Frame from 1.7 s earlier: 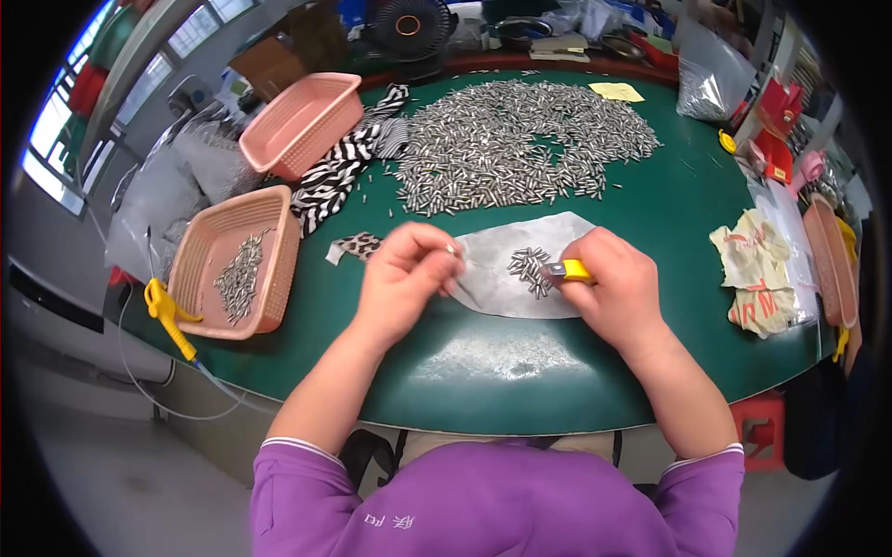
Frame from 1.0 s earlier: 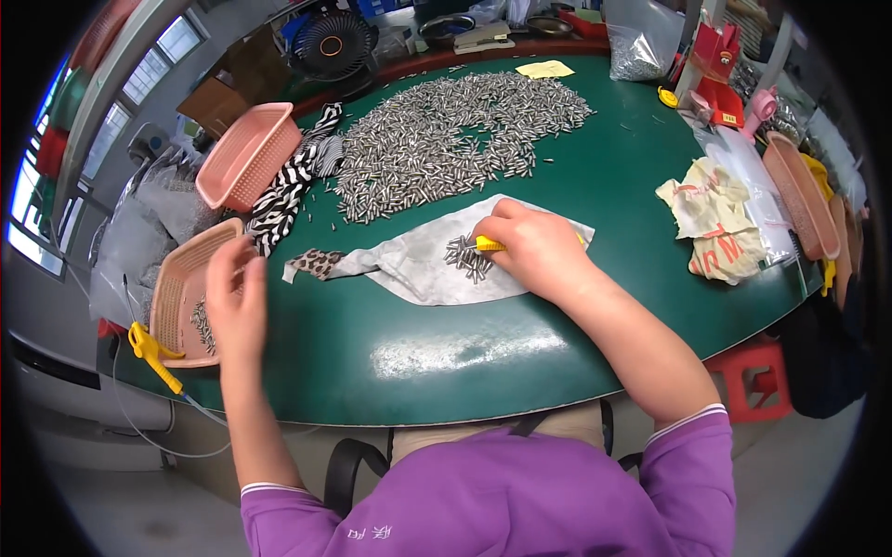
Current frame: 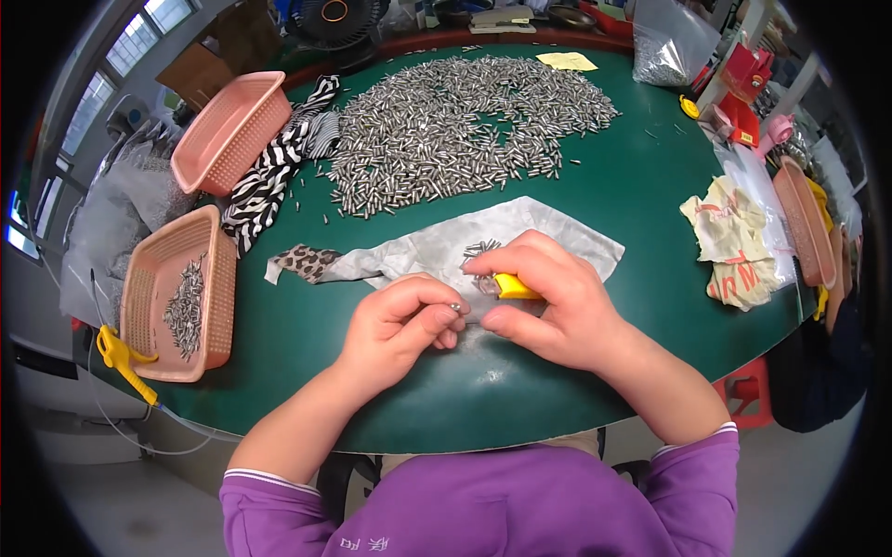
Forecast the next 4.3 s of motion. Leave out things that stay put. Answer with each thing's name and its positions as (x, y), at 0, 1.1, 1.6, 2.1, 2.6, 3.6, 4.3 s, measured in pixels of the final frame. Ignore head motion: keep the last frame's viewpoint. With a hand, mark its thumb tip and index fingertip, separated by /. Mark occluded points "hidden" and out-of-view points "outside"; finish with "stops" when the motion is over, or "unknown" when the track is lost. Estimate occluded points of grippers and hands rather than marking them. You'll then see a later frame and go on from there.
yellow utility knife: (516, 287) (513, 300) (469, 312) (471, 310) (507, 292) (466, 313) (464, 309)
left hand: (449, 310)/(461, 308) (448, 313)/(448, 310) (447, 311)/(443, 311) (449, 312)/(447, 317) (453, 314)/(451, 321) (447, 311)/(439, 302) (446, 307)/(439, 301)
right hand: (492, 306)/(478, 274) (499, 325)/(461, 304) (492, 322)/(462, 301) (495, 314)/(466, 288) (497, 311)/(466, 292) (490, 319)/(464, 295) (490, 315)/(462, 293)

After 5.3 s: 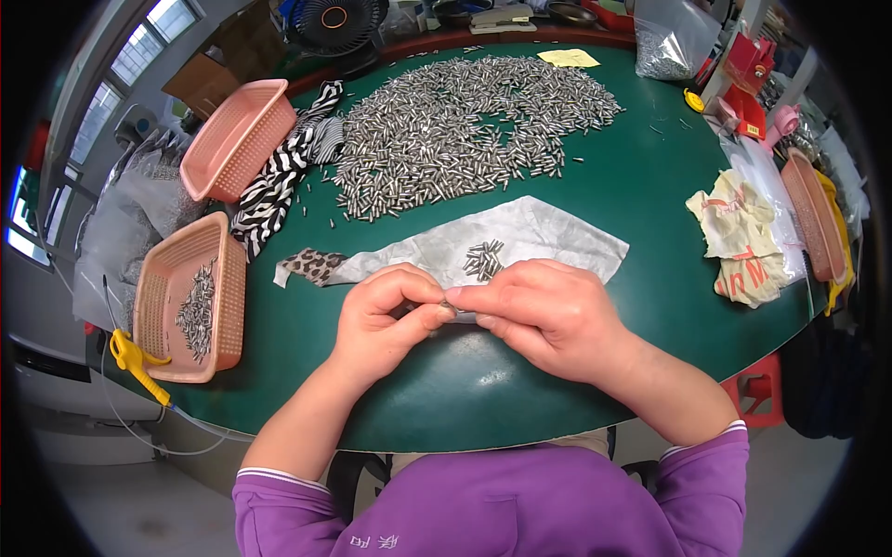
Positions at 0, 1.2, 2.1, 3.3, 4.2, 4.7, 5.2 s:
yellow utility knife: (466, 313) (525, 271) (527, 263) (516, 282) (508, 289) (470, 306) (470, 305)
small metal cylinder: (447, 305) (172, 266) hidden hidden hidden hidden hidden
left hand: (449, 312)/(440, 305) (166, 270)/(181, 277) (440, 289)/(441, 287) (452, 306)/(452, 295) (450, 303)/(443, 294) stops
right hand: (489, 318)/(460, 296) (528, 277)/(515, 262) (522, 280)/(522, 256) (493, 310)/(485, 275) (502, 308)/(466, 287) (491, 311)/(462, 290) (494, 308)/(465, 286)

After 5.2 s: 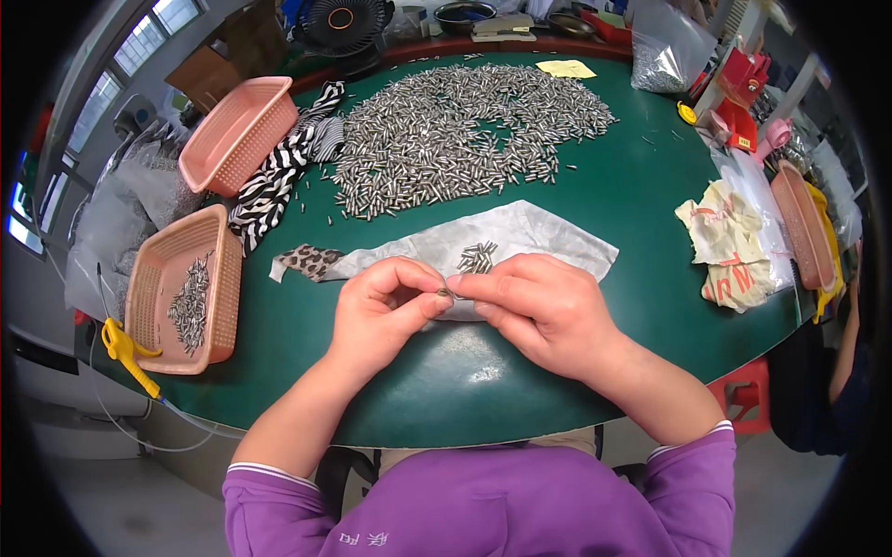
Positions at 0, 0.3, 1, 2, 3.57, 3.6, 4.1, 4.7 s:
yellow utility knife: (466, 302) (464, 303) (472, 295) (464, 299) (464, 301) (464, 301) (505, 280) (518, 253)
left hand: (444, 300)/(435, 289) (444, 300)/(436, 289) (441, 297)/(444, 289) (440, 291)/(443, 292) (445, 302)/(437, 291) (445, 302)/(437, 290) (452, 314)/(446, 306) (233, 242)/(231, 239)
right hand: (488, 306)/(461, 283) (487, 309)/(460, 285) (486, 303)/(460, 276) (485, 309)/(460, 285) (482, 307)/(461, 283) (481, 309)/(460, 284) (498, 299)/(465, 273) (531, 259)/(495, 238)

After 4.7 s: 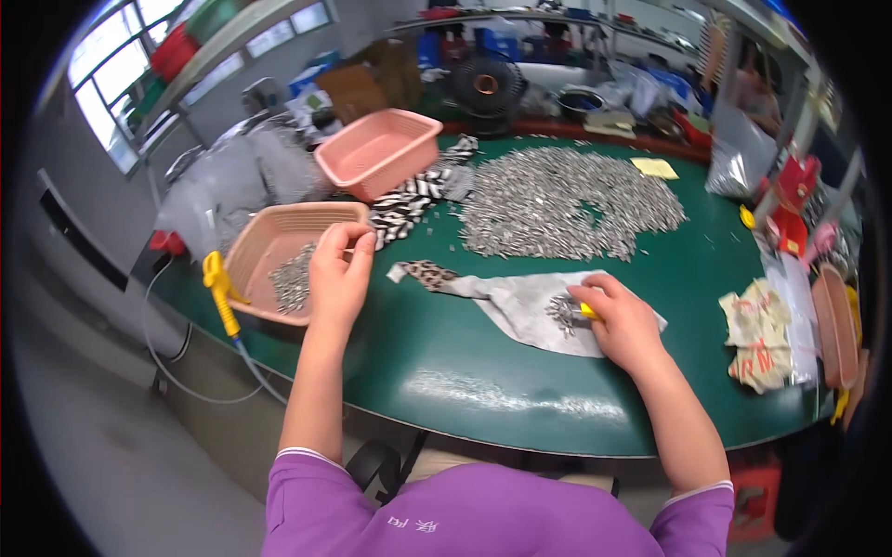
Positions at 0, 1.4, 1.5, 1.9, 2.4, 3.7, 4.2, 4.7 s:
yellow utility knife: (590, 309) (591, 349) (588, 354) (600, 320) hidden hidden hidden hidden
left hand: (370, 236)/(367, 234) (559, 338)/(564, 329) (559, 343)/(567, 334) (544, 334)/(545, 325) (540, 332)/(538, 320) (544, 329)/(545, 328) stops
right hand: (598, 316)/(575, 293) (572, 340)/(563, 321) (569, 345)/(557, 325) (570, 335)/(572, 288) (588, 315)/(568, 289) (585, 333)/(567, 311) (576, 340)/(561, 320) (584, 339)/(562, 314)

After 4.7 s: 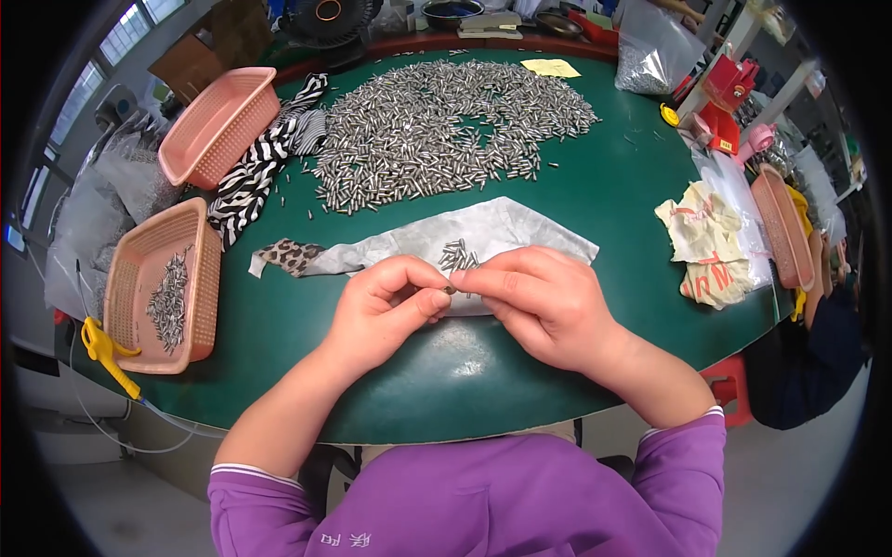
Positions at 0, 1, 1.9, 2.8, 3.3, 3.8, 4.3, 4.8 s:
yellow utility knife: hidden hidden hidden (473, 297) (483, 288) (493, 278) (523, 243) (494, 256)
small metal cylinder: (450, 290) (447, 289) (446, 294) (447, 292) (445, 293) (453, 299) (377, 238) (178, 264)
left hand: (442, 297)/(445, 293) (435, 289)/(451, 295) (439, 293)/(451, 302) (437, 288)/(445, 301) (439, 294)/(446, 310) (447, 298)/(456, 309) (375, 245)/(373, 238) (173, 276)/(172, 271)
right hand: (498, 297)/(461, 276) (489, 300)/(463, 277) (490, 308)/(460, 290) (486, 303)/(460, 284) (498, 293)/(463, 270) (498, 297)/(461, 278) (508, 253)/(503, 237) (492, 271)/(489, 254)

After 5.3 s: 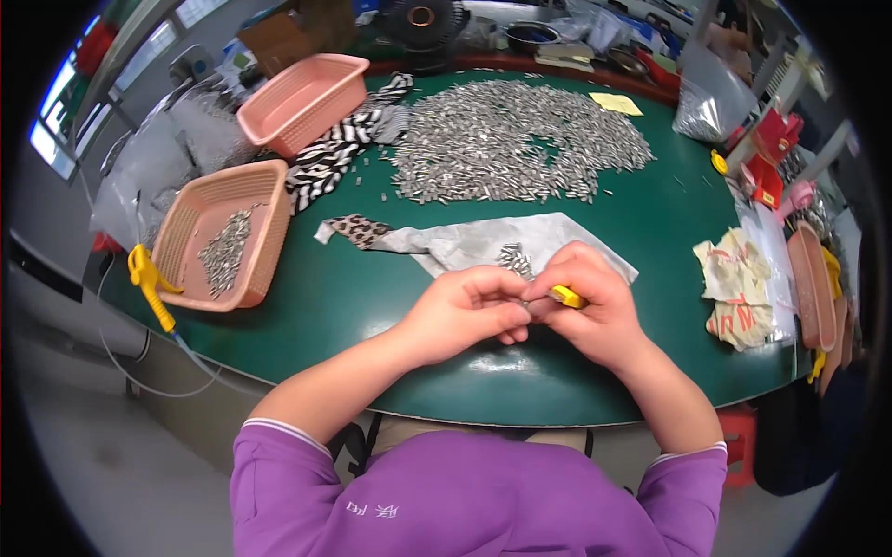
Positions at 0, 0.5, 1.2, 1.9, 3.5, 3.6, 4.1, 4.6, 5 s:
yellow utility knife: (566, 295) (534, 302) (544, 290) hidden hidden (521, 295) (533, 289) (545, 284) (521, 295)
small metal cylinder: (525, 302) (497, 292) (499, 296) (498, 288) stops
left hand: (521, 315)/(534, 299) (493, 302)/(495, 292) (493, 301)/(494, 292) (494, 295)/(492, 291) (493, 293)/(490, 287) (494, 292)/(490, 287) (497, 298)/(494, 294) (497, 296)/(494, 291) (495, 289)/(501, 296)
right hand: (530, 308)/(529, 292) (537, 307)/(518, 271) (537, 310)/(516, 288) (533, 304)/(513, 278) unknown

